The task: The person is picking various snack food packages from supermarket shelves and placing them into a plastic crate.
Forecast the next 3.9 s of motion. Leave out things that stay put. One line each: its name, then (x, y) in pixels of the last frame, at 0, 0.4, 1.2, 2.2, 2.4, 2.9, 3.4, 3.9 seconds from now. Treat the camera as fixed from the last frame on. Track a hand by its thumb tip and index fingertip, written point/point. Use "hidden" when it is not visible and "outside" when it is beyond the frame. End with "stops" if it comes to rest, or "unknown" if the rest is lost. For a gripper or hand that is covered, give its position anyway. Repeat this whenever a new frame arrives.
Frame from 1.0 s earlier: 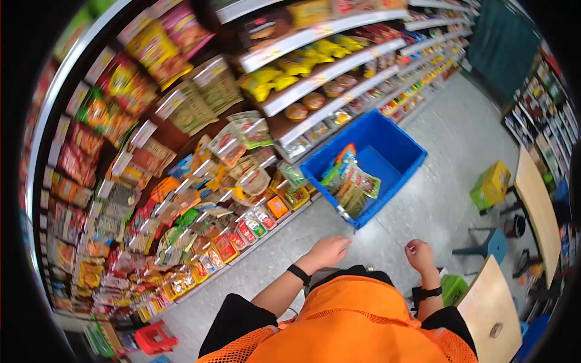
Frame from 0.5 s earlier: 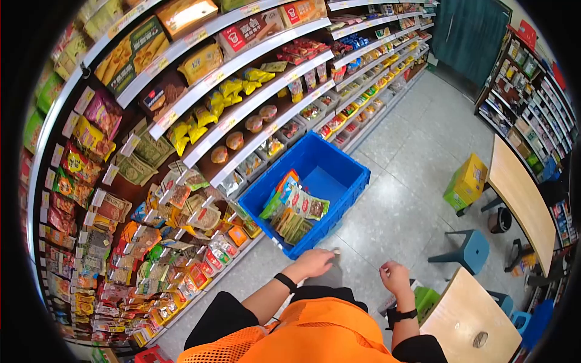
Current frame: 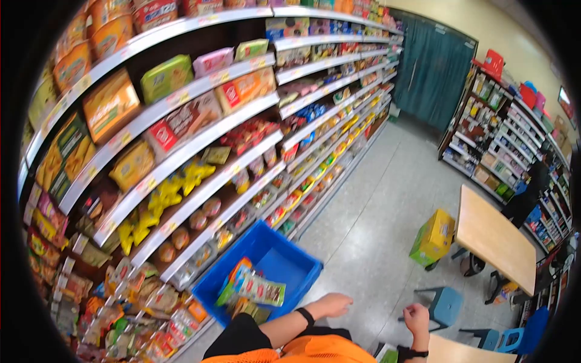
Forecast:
left hand: (345, 303)/(348, 297) (358, 254)/(360, 250) (364, 189)/(362, 187) (299, 187)/(297, 185) (297, 171)/(295, 169) (306, 141)/(305, 141) (308, 77)/(304, 66) (291, 56)/(277, 50)
right hand: (401, 304)/(404, 303) (411, 260)/(414, 260) (398, 171)/(400, 170) (295, 103)/(289, 96) (296, 85)/(292, 80) (324, 85)/(321, 81) (331, 61)/(330, 55) (315, 48)/(315, 43)

